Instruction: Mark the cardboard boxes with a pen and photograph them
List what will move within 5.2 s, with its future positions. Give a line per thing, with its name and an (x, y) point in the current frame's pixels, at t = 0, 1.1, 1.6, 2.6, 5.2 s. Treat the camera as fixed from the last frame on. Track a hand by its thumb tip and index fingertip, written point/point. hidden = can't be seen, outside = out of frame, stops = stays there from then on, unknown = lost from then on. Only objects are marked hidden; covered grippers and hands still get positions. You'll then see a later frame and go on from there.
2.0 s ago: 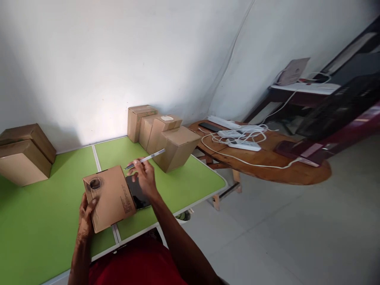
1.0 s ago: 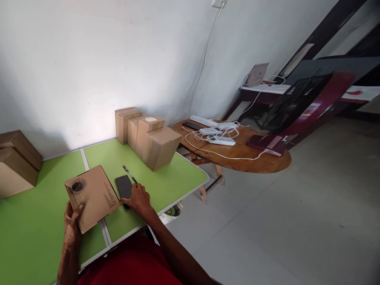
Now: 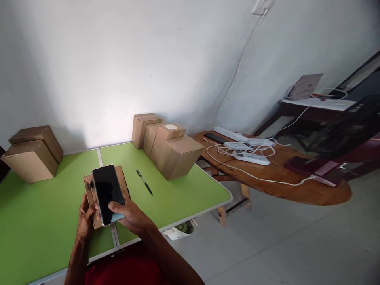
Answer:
smartphone: (109, 194) (105, 202) (133, 189) (140, 179) (133, 193)
small cardboard box with black print and white label: (104, 194) (114, 189) (92, 191) (108, 187) (194, 174)
plain taped cardboard box: (31, 161) (31, 161) (31, 161) hidden (45, 164)
left hand: (97, 202)/(94, 190) (95, 201)/(92, 192) (85, 198)/(79, 192) (100, 192)/(98, 183) (22, 166)/(39, 165)
right hand: (108, 204)/(101, 197) (101, 216)/(99, 205) (127, 189)/(127, 192) (138, 178)/(129, 180) unknown

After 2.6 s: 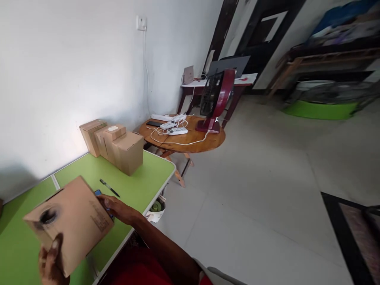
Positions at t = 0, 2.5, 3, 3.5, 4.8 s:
smartphone: (101, 198) (104, 211) stops
small cardboard box with black print and white label: (71, 224) (146, 166) stops
plain taped cardboard box: hidden outside (7, 261) (32, 249) (39, 228)
left hand: (60, 238)/(59, 226) outside outside unknown

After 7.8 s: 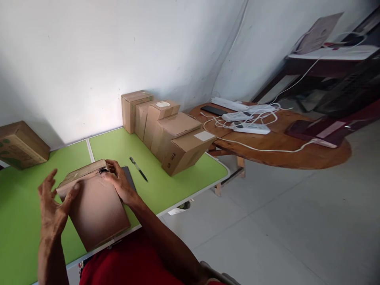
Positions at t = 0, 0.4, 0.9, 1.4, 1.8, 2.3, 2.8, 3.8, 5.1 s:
pen: (139, 169) (139, 169) (139, 169) (139, 169) (139, 169) (139, 169) (135, 162) (113, 198) (134, 168)
left hand: (77, 183)/(57, 169) (90, 181)/(77, 178) (88, 185)/(76, 183) (91, 187)/(76, 177) (92, 190)/(84, 169) (94, 191)/(87, 170) (99, 194)/(90, 166) stops
right hand: (99, 173)/(102, 162) (97, 181)/(102, 162) (95, 186)/(99, 166) (95, 184)/(95, 167) (98, 184)/(97, 166) (129, 163)/(131, 160) (137, 167)/(138, 170) (106, 185)/(106, 185) (139, 173)/(140, 173)

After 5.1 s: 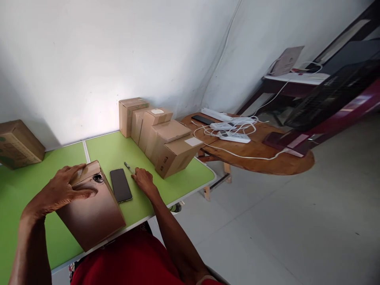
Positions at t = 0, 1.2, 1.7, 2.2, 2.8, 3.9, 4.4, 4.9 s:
smartphone: (121, 185) (129, 184) (101, 192) (111, 191) (121, 175) (121, 179) stops
plain taped cardboard box: (91, 207) (90, 210) (87, 213) (85, 217) (91, 207) (88, 193) (199, 199) (213, 174)
right hand: (134, 175)/(135, 175) (131, 194)/(127, 183) (99, 217)/(95, 189) (112, 209)/(104, 186) (117, 173)/(121, 177) (98, 233)/(104, 179) (175, 222)/(212, 215) (187, 193)/(214, 192)

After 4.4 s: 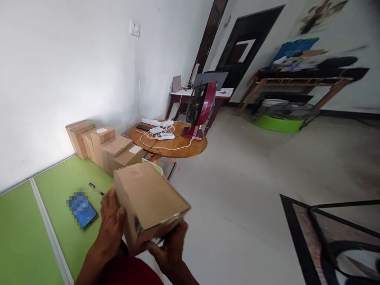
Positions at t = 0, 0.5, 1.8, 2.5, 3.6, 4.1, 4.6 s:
plain taped cardboard box: (148, 206) (154, 179) hidden hidden (142, 181) stops
cardboard box with green and red print: outside outside outside outside (13, 266) (5, 277) outside
right hand: (140, 238)/(165, 214) (144, 202)/(161, 192) outside (1, 269)/(15, 245) unknown

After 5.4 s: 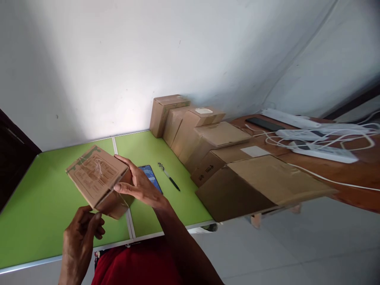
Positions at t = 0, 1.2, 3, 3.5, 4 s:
pen: (169, 177) (169, 177) (169, 177) (183, 171) (134, 184)
cardboard box with green and red print: (101, 181) (112, 206) hidden hidden hidden
left hand: (98, 210)/(98, 211) (89, 188)/(77, 164) unknown
right hand: (115, 183)/(113, 156) (132, 189)/(121, 172) (173, 178)/(174, 177) (162, 170)/(158, 172) (109, 191)/(104, 191)

